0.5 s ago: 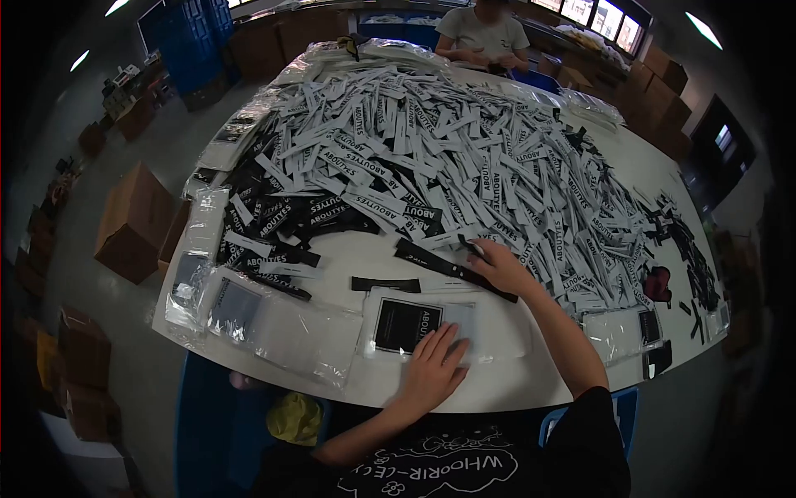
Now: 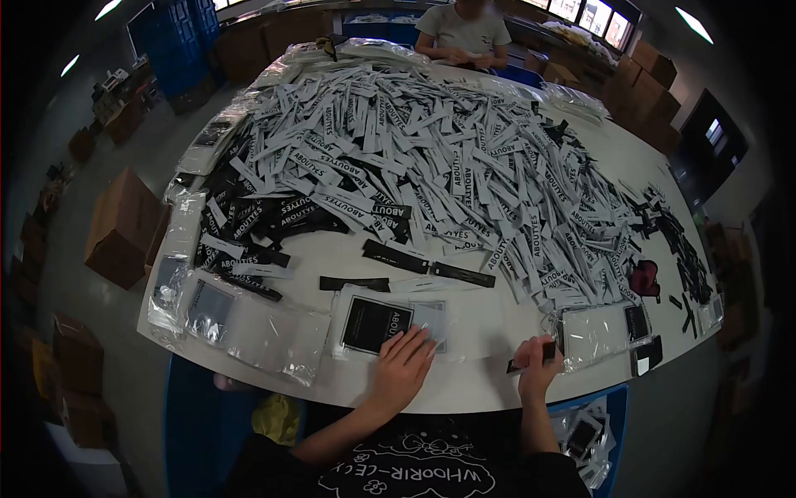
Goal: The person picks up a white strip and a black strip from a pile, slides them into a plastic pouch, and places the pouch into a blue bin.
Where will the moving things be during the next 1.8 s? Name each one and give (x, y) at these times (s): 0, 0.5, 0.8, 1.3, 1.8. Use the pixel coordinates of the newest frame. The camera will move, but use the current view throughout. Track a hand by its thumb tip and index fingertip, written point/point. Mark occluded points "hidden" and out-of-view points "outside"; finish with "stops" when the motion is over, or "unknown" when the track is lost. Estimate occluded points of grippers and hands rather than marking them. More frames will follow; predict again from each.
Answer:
black and white label strips: (539, 356) (508, 369) (495, 367) (460, 372) (441, 388)
clear plastic pouch with black card: (392, 326) (391, 327) (416, 342) (400, 346) (381, 367)
left hand: (432, 353)/(433, 341) (400, 348)/(401, 344) (449, 392)/(459, 370) (423, 378)/(423, 367) (433, 385)/(425, 376)
right hand: (532, 339)/(532, 353) (489, 360)/(489, 375) (477, 365)/(472, 381) (436, 389)/(439, 367) (442, 392)/(434, 361)

